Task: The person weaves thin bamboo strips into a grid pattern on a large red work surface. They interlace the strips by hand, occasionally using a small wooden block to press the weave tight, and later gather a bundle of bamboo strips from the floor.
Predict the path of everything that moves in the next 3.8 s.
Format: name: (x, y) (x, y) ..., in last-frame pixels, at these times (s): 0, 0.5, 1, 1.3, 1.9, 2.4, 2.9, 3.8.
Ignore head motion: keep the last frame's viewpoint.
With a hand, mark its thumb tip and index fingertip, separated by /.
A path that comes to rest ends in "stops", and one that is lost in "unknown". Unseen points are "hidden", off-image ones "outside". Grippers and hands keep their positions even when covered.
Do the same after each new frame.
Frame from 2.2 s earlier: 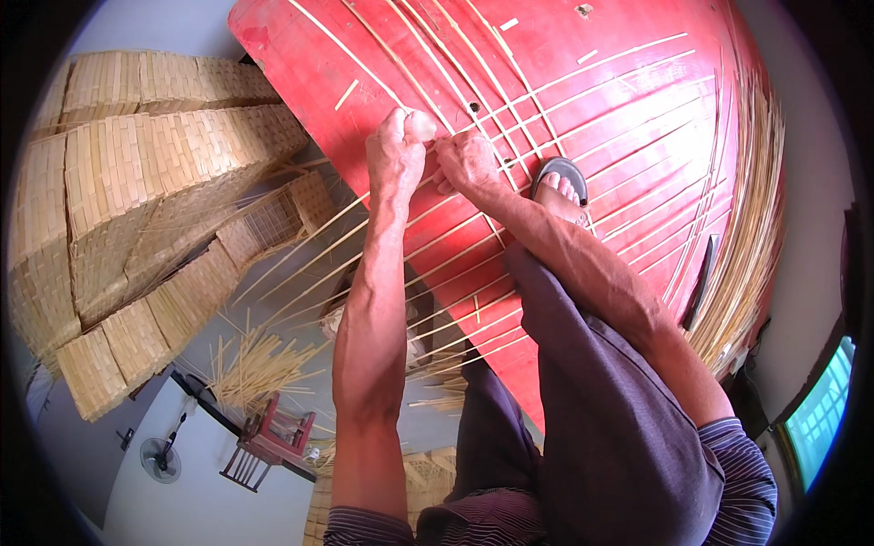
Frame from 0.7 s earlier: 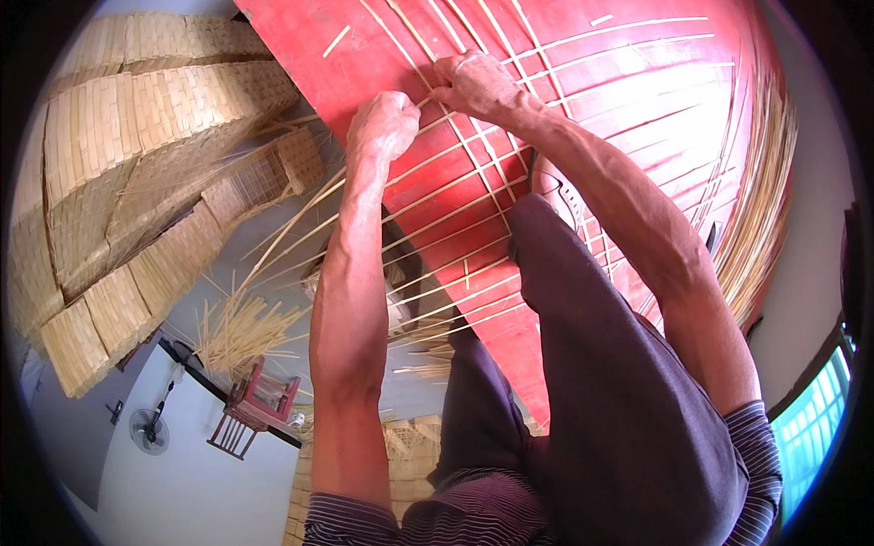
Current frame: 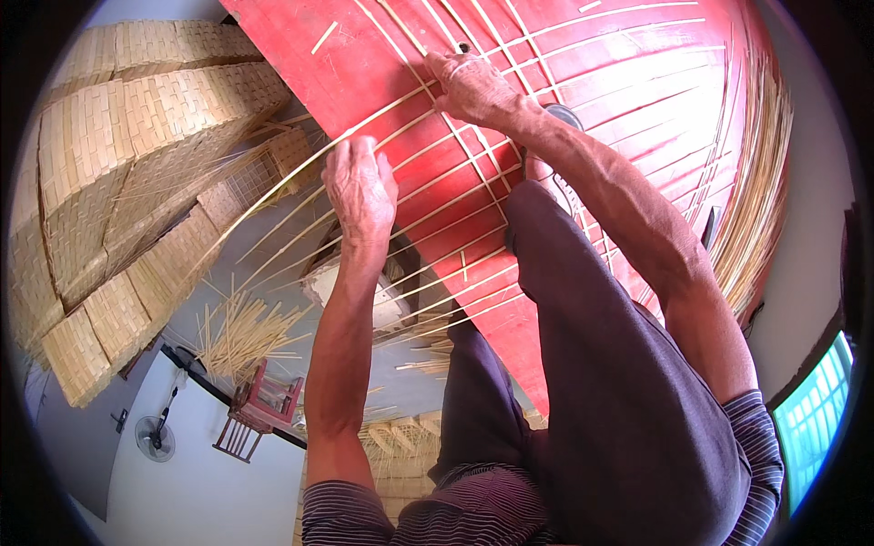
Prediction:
thin bamboo weaving strip: (477, 167) (475, 170) (477, 173) (481, 180) (483, 181) stops
left hand: (383, 152)/(370, 137) (412, 131)/(404, 137) (391, 160)/(383, 152) (391, 185)/(372, 170) (436, 157)/(428, 163) (441, 158)/(434, 164) (410, 205)/(397, 193) (438, 180)/(429, 172)
right hand: (443, 99)/(434, 67) (438, 96)/(426, 67) (458, 121)/(454, 107) (458, 123)/(458, 113) (456, 127)/(454, 110) (450, 124)/(450, 111) (471, 146)/(466, 139) (478, 158)/(470, 147)

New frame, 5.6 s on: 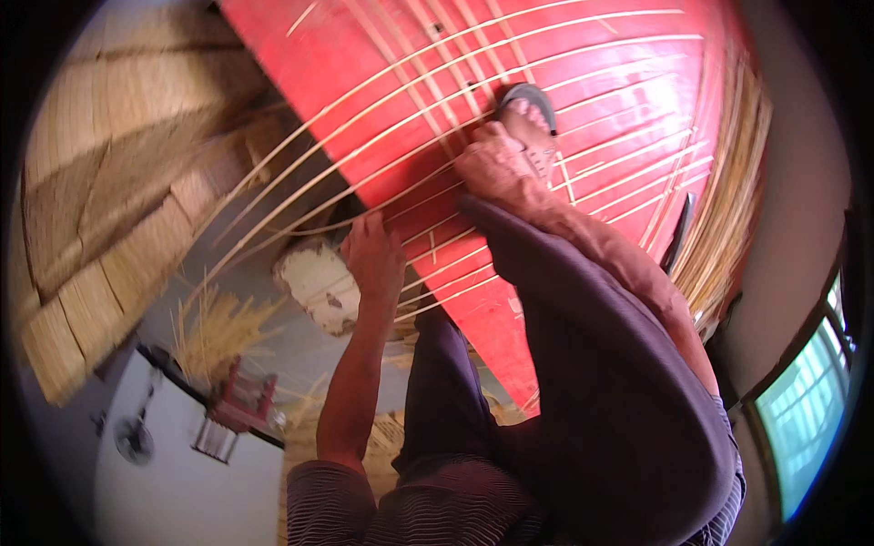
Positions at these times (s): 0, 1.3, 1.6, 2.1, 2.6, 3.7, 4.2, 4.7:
thin bamboo weaving strip: (455, 161) (473, 167) (471, 166) (473, 171) hidden (458, 185) (445, 168) (439, 147)
very thin bamboo strip: (444, 191) (464, 192) (465, 194) (459, 195) hidden hidden hidden hidden
left hand: (396, 232)/(381, 214) (458, 198)/(454, 202) (471, 202)/(466, 202) (431, 257)/(425, 248) (474, 219)/(476, 218) (475, 215)/(457, 221) (469, 210)/(462, 219) (480, 209)/(466, 211)
right hand: (472, 182)/(475, 176) (482, 173)/(489, 168) (480, 174)/(488, 168) (484, 187)/(486, 179) (491, 174)/(492, 170) (497, 169)/(492, 174) (491, 173)/(490, 177) (583, 197)/(582, 200)

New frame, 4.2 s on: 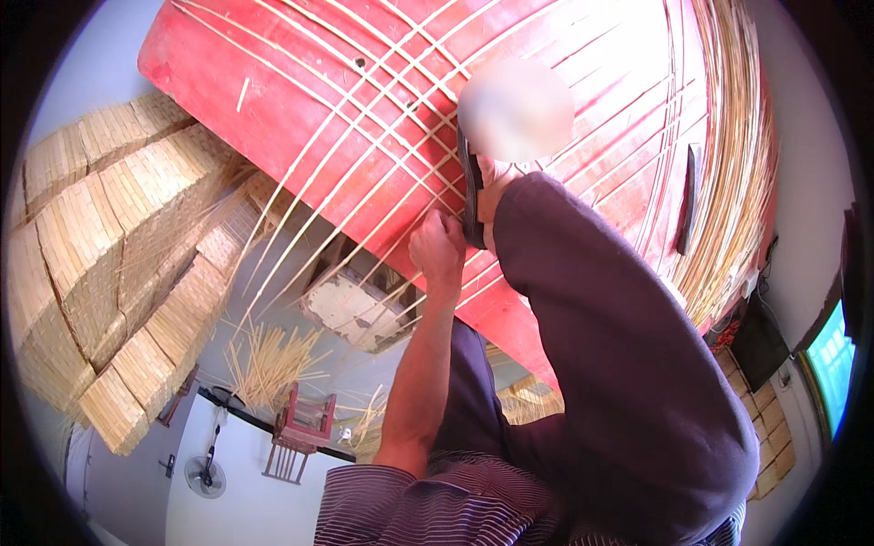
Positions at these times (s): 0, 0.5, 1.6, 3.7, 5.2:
thin bamboo weaving strip: (419, 180) (405, 163) (401, 150) stops
thin bamboo weaving strip: (464, 71) (464, 71) (436, 50) (473, 71) (473, 71)
long thin bamboo strip: (335, 109) (335, 109) (335, 109) (375, 59) (353, 78)
long thin bamboo strip: (352, 124) (352, 124) (352, 124) (352, 124) (368, 111)
left hand: (450, 216)/(446, 226) (455, 216)/(443, 219) (388, 47)/(386, 30) (362, 70)/(358, 63) (370, 127)/(365, 116)
right hand: (461, 177)/(463, 180) (556, 182)/(557, 185) (447, 90)/(440, 83) (475, 34)/(474, 34) (461, 32)/(460, 31)

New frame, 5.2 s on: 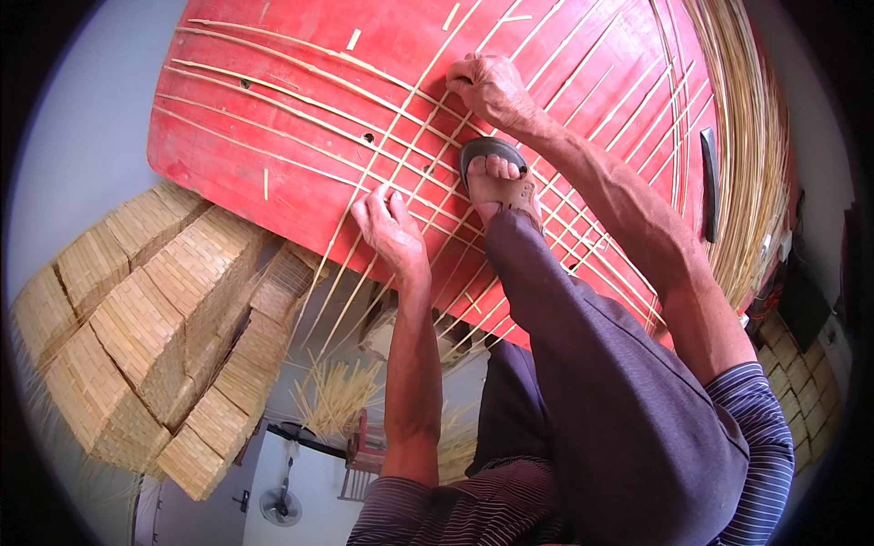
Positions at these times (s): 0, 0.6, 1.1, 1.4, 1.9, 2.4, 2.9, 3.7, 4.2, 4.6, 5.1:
long thin bamboo strip: (361, 186) (361, 186) (361, 186) (369, 168) (377, 158) stops
long thin bamboo strip: (388, 184) (387, 187) (387, 187) (387, 187) (387, 187) (387, 187) (391, 182) (398, 168) stops
long thin bamboo strip: (412, 195) (412, 195) (412, 195) (412, 195) (412, 195) (412, 195) (412, 195) (412, 195) (412, 198) (417, 200) (540, 197)
left hand: (394, 195)/(386, 185) (409, 91)/(406, 96) (411, 91)/(408, 96) (405, 92)/(398, 94) (419, 93)/(415, 98) (432, 106)/(426, 109) (429, 104)/(424, 106) (459, 122)/(453, 125) (457, 119)/(448, 123) (461, 116)/(450, 123) (445, 112)/(443, 112)
right hand: (455, 81)/(453, 79) outside/(491, 1) outside/(471, 7) (423, 61)/(422, 73) (475, 26)/(475, 35) (497, 17)/(492, 25) (450, 74)/(445, 89) (519, 43)/(515, 50) (479, 95)/(473, 115) (474, 108)/(471, 122) (510, 216)/(508, 217)

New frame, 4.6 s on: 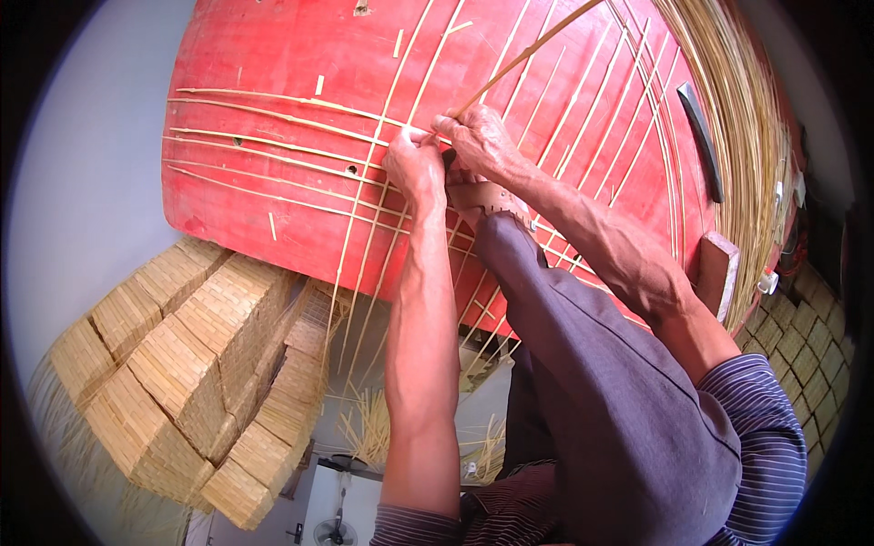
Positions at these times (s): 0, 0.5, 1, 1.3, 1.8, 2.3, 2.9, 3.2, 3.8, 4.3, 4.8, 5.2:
thin bamboo weaving strip: (440, 139) (449, 134) (472, 150) (466, 149) (464, 150) (457, 152) (445, 149) (458, 149) (471, 159) (468, 156) (478, 162) (486, 163)
long thin bamboo strip: (402, 218) (431, 184) stops
long thin bamboo strip: hidden hidden (418, 174) (418, 174) (418, 174) (418, 174) (446, 130) (455, 126) (447, 188) stops
long thin bamboo strip: hidden hidden (442, 181) (442, 181) (442, 181) (442, 181) (442, 181) (442, 181) (442, 181) (474, 138) (486, 199) (486, 199)
left hand: (433, 133)/(425, 142) (422, 132)/(420, 132) (424, 124)/(419, 127) (412, 133)/(409, 137) (435, 141)/(431, 146) (449, 145)/(445, 152) (441, 144)/(440, 150) (444, 146)/(445, 153) (471, 158)/(466, 163) (468, 154)/(465, 163) (476, 163)/(470, 169) (495, 164)/(489, 171)
right hand: (437, 123)/(440, 136) (478, 215)/(481, 217) (626, 401)/(642, 392) (604, 331)/(608, 341) (523, 25)/(510, 39) (498, 30)/(491, 49) (457, 122)/(458, 137) (477, 105)/(474, 110) (503, 77)/(502, 84) (485, 140)/(489, 156) (530, 86)/(527, 99) (525, 99)/(517, 101)

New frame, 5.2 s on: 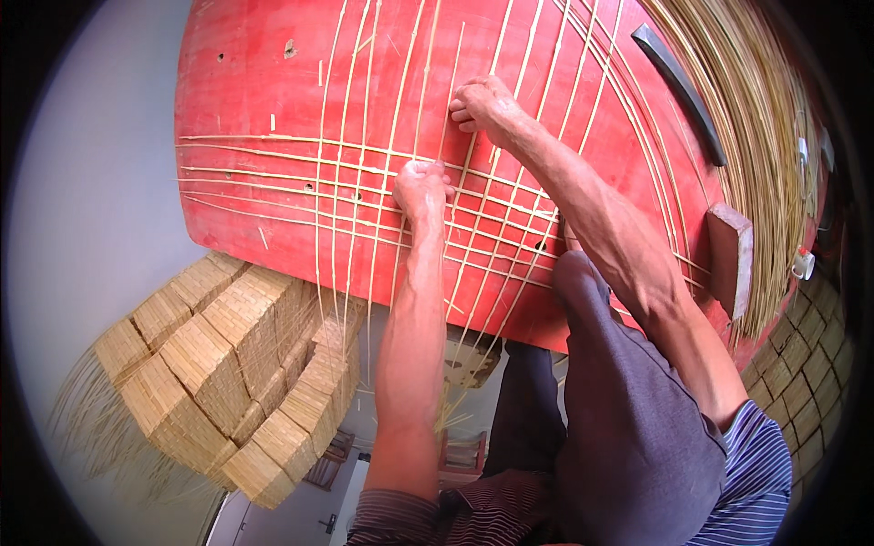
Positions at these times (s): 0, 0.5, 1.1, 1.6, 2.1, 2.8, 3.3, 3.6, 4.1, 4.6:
thin bamboo weaving strip: (432, 161) (429, 163) (432, 162) (442, 165) (447, 164) (436, 166) (444, 165) (451, 163) stops
very thin bamboo strip: (441, 147) (438, 149) (446, 147) (444, 188) stops
long thin bamboo strip: (460, 188) (460, 188) (460, 188) (460, 188) (474, 150) (468, 161) stops
long thin bamboo strip: (485, 198) (485, 198) (485, 198) (485, 198) (485, 198) (485, 198) (485, 198) (497, 162) (497, 160) (487, 166)
small bunch of loose bamboo strips: (608, 66) (608, 66) (608, 66) (608, 66) (608, 66) (608, 66) (608, 66) (608, 66) (608, 66) (648, 113)
left hand: (440, 161)/(437, 168) (437, 162)/(435, 169) (436, 162)/(436, 167) (462, 171)/(461, 174) (463, 166)/(464, 170) (467, 170)/(463, 175) (482, 176)/(479, 178) (483, 179)/(483, 177) (483, 171)/(481, 176) (481, 174)/(476, 179)
right hand: (448, 91)/(452, 94) (430, 114)/(434, 125) (440, 135)/(451, 150) (481, 77)/(486, 82) (465, 133)/(473, 148) (495, 89)/(503, 106) (500, 80)/(507, 87) (486, 126)/(493, 147) (488, 152)/(495, 165) (617, 115)/(610, 100)

